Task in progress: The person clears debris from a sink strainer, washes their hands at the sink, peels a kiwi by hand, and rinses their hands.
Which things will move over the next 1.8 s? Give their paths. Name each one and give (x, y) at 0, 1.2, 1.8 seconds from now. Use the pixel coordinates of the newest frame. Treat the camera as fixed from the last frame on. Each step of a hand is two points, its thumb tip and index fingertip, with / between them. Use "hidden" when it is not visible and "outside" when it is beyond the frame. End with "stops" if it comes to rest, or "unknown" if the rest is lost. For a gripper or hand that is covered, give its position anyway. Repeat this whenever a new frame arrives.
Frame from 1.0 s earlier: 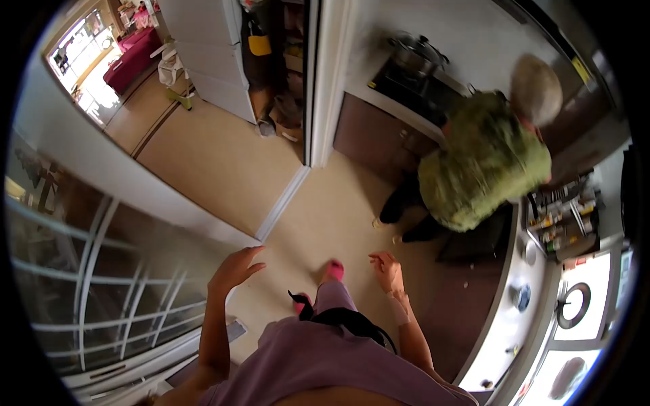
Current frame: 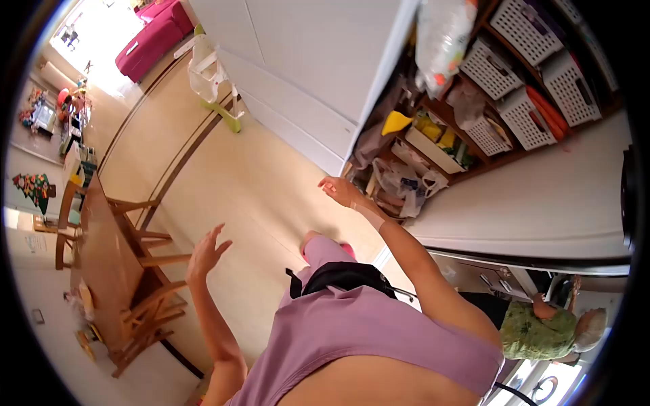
left hand: (234, 252)/(226, 234) (238, 107)/(243, 106) (259, 105)/(263, 104)
right hand: (329, 192)/(324, 189) (267, 129)/(277, 127) (276, 119)/(279, 114)

